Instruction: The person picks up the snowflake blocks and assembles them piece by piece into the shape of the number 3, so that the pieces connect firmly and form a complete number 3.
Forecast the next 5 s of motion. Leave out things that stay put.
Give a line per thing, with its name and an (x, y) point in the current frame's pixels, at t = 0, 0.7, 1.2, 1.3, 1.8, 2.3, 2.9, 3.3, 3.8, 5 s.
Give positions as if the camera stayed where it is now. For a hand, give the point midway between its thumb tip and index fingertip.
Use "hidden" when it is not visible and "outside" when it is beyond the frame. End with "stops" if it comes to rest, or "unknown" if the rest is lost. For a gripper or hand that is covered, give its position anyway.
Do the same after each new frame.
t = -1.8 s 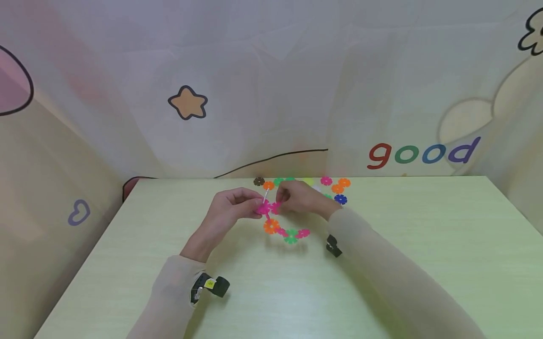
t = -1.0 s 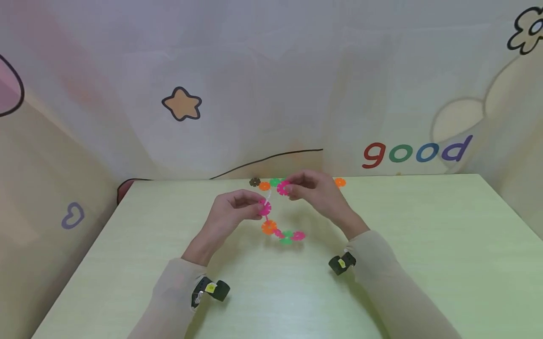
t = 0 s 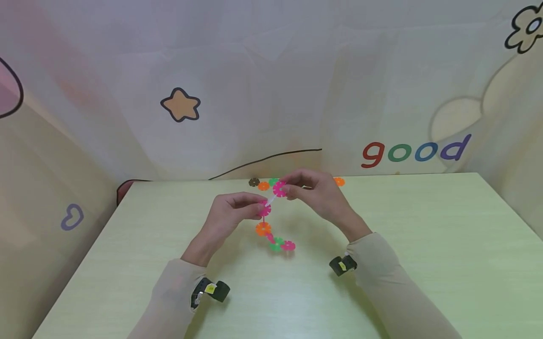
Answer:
multicolored snowflake block chain: (263, 229) (264, 229) (274, 229) (275, 228) (286, 227) (277, 227) (270, 227) stops
white snowflake block: (271, 200) (269, 200) (271, 200) (271, 200) (272, 209) (260, 206) (253, 206) stops
pink snowflake block: (279, 189) (275, 192) (273, 189) (273, 189) (268, 199) (259, 196) (253, 195) stops
brown snowflake block: (254, 182) (254, 182) (254, 182) (254, 182) (254, 182) (254, 182) (254, 182) (254, 182) (257, 182) (269, 190)
orange snowflake block: (263, 186) (263, 186) (263, 186) (263, 186) (263, 186) (263, 186) (263, 186) (263, 186) hidden (280, 197)
green snowflake block: hidden hidden hidden hidden hidden (281, 191) (281, 191) (281, 191) hidden (292, 198)
left hand: (267, 201) (267, 200) (270, 201) (270, 202) (270, 200) (261, 195) (255, 193) stops
right hand: (284, 187) (280, 189) (278, 186) (279, 187) (274, 195) (279, 180) (273, 174) (261, 180) (260, 185) (270, 191)

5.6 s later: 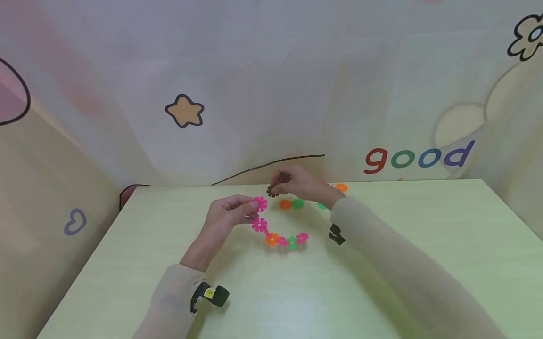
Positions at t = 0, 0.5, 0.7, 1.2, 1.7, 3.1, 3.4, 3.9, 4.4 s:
multicolored snowflake block chain: (272, 239) (274, 245) (276, 248) (275, 255) (275, 258) (292, 245) (291, 247) (288, 250) (283, 249)
white snowflake block: (259, 216) (262, 218) (264, 219) (266, 223) (265, 225) stops
pink snowflake block: (260, 204) (264, 205) (267, 207) (269, 211) (269, 213) stops
brown snowflake block: (272, 190) (279, 192) (281, 197) (280, 202) (277, 205) stops
left hand: (262, 201) (266, 202) (268, 203) (272, 206) stops
right hand: (276, 189) (286, 192) (287, 196) (285, 201) (283, 204) (287, 187) (289, 193) (286, 203) (294, 195)

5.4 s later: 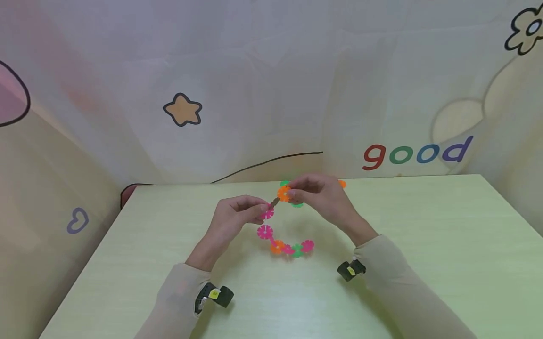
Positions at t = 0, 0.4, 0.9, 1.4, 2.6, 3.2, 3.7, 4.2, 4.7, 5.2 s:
multicolored snowflake block chain: (277, 247) (277, 249) (277, 250) (287, 240) (295, 242) (293, 248) (293, 249) (290, 255) (290, 258) (293, 261)
white snowflake block: (266, 223) (266, 224) (265, 225) (271, 222) (272, 232) (270, 234) (270, 234) (268, 237) stops
pink snowflake block: (267, 213) (267, 213) (268, 213) (269, 212) (266, 222) (264, 224) (264, 224) (263, 226) stops
brown snowflake block: (274, 202) (274, 203) (274, 204) (274, 202) (268, 213) (266, 215) (267, 214) (266, 215) stops
orange snowflake block: (284, 194) (283, 196) (281, 197) (279, 193) (270, 203) stops
green snowflake block: (298, 204) (298, 204) (298, 204) (298, 204) (298, 204) (298, 204) (298, 204) (289, 194) (283, 199) (281, 201)
right hand: (289, 191) (288, 194) (286, 194) (284, 191) (296, 181) (298, 198) (299, 201) (294, 192) (291, 197) (288, 200)

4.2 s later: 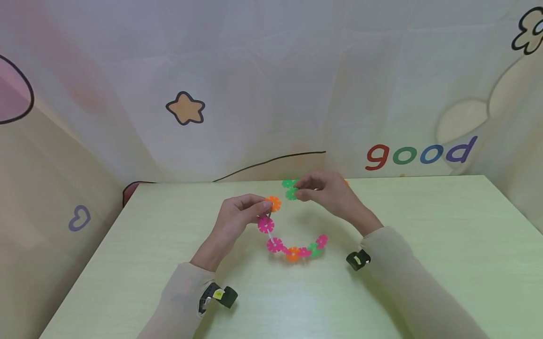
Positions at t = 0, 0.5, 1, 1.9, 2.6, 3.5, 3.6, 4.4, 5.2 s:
green snowflake block: (292, 194) (286, 199) (284, 200) (282, 205) stops
green snowflake block: (305, 191) (305, 191) (305, 191) (305, 191) (305, 191) (305, 192) (305, 193) (299, 185) (289, 197)
right hand: (297, 192) (293, 197) (290, 200) (287, 201) (308, 177) (306, 191) (306, 191) (303, 183) (295, 193)

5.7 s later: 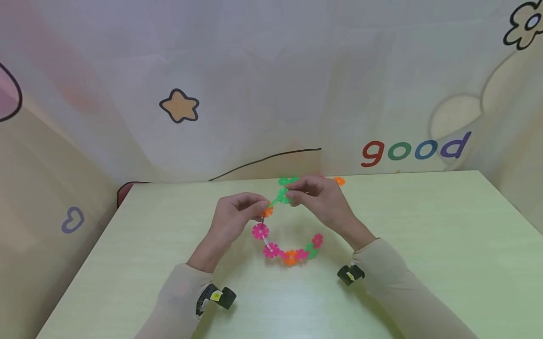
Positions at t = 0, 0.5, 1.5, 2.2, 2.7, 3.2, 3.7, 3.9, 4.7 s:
multicolored snowflake block chain: (291, 257) (292, 260) (293, 259) (294, 249) (294, 249) (287, 241) (278, 236) (275, 235) (268, 239)
white snowflake block: (266, 242) (265, 244) (267, 243) (270, 238) (269, 238) (265, 225) (262, 218) (261, 216) (254, 219)
pink snowflake block: (260, 231) (260, 233) (262, 233) (263, 228) (263, 229) (261, 216) (261, 208) (261, 207) (255, 209)
brown snowflake block: (263, 220) (263, 222) (264, 222) (266, 218) (266, 218) (265, 207) (266, 199) (266, 197) hidden
orange snowflake block: (266, 211) (267, 212) (268, 212) (268, 210) (268, 210) (269, 197) (271, 189) (272, 188) (268, 191)
green snowflake block: (274, 202) (275, 204) (276, 204) (276, 200) (276, 200) (279, 194) (282, 187) (282, 186) (279, 190)
green snowflake block: (283, 196) (284, 197) (283, 198) (284, 194) (285, 194) (289, 190) (293, 185) (293, 184) (290, 189)
right hand: (289, 192) (289, 194) (288, 194) (291, 191) (291, 190) (295, 187) (300, 184) (300, 183) (298, 190)

